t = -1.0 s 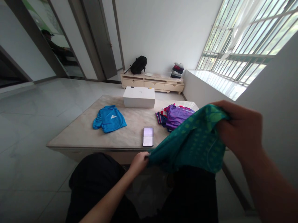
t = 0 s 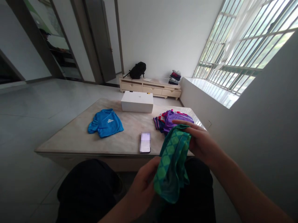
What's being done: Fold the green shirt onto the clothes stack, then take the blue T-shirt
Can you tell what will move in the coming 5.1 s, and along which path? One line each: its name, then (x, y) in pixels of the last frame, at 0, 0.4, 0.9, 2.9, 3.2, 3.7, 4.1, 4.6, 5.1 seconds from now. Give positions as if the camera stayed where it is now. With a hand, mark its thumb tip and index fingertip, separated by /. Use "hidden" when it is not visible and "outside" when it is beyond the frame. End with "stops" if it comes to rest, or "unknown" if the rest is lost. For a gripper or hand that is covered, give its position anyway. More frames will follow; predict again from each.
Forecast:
green patterned shirt: (172, 164) (173, 153) (156, 156) (167, 137) (193, 66) (198, 105) (186, 137) (180, 128) (179, 126)
right hand: (181, 128)/(174, 122) (180, 130)/(176, 126) (177, 139)/(172, 139) (214, 113)/(212, 117) outside/(296, 7) (248, 127)/(241, 123) (226, 172)/(220, 168) (184, 132)/(178, 131) (170, 152)/(164, 140)

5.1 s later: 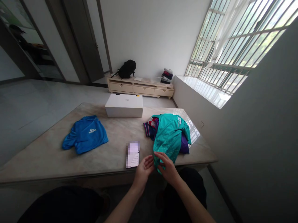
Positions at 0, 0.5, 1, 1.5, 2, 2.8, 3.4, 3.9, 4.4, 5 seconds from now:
green patterned shirt: (169, 136) (170, 136) (171, 135) (173, 130) (250, 53) (163, 164) (139, 148) hidden (158, 141) (215, 69)
left hand: (157, 165)/(152, 156) (157, 165)/(155, 159) (158, 164)/(154, 151) (167, 159)/(166, 153) outside unknown
right hand: (160, 167)/(154, 154) (161, 163)/(156, 162) (158, 164)/(151, 160) (169, 146)/(169, 147) unknown

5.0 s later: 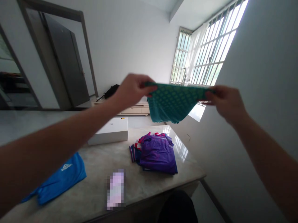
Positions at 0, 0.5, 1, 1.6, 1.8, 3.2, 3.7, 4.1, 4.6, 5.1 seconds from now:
green patterned shirt: (172, 102) (161, 162) (160, 155) (161, 154) (161, 152) (155, 177) (162, 123) (159, 150) (158, 155) (158, 155)
left hand: (156, 89)/(155, 88) (149, 177)/(151, 179) (155, 144)/(154, 140) (142, 166)/(142, 166) unknown
right hand: (205, 94)/(203, 94) (187, 184)/(185, 188) (169, 149)/(169, 146) (151, 168)/(144, 164) (147, 169)/(140, 169) (177, 142)/(177, 142) (176, 135)/(176, 134) (174, 170)/(170, 169) unknown

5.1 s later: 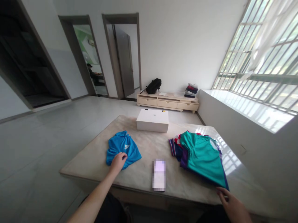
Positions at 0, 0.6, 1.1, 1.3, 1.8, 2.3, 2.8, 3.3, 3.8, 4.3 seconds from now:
blue T-shirt: (123, 149) outside outside outside outside outside outside outside outside outside
left hand: (127, 157)/(127, 158) (151, 189)/(151, 189) outside outside outside (142, 222)/outside outside outside (159, 222)/(160, 218) outside
right hand: (218, 192)/(216, 190) (199, 220)/(191, 211) outside outside outside outside outside outside outside outside

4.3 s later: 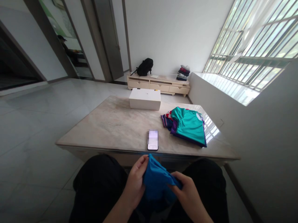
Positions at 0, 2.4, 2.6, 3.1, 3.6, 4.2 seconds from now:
blue T-shirt: (158, 183) (192, 180) (174, 183) (163, 192) (165, 181) (169, 186)
left hand: (151, 159)/(151, 160) (151, 177)/(155, 180) (158, 178)/(159, 184) (165, 204)/(167, 183) (150, 176)/(149, 184) (180, 175)/(178, 186)
right hand: (167, 182)/(166, 185) (213, 181)/(212, 183) (191, 181)/(192, 189) (163, 190)/(163, 196) (173, 177)/(174, 182) (168, 200)/(167, 169)

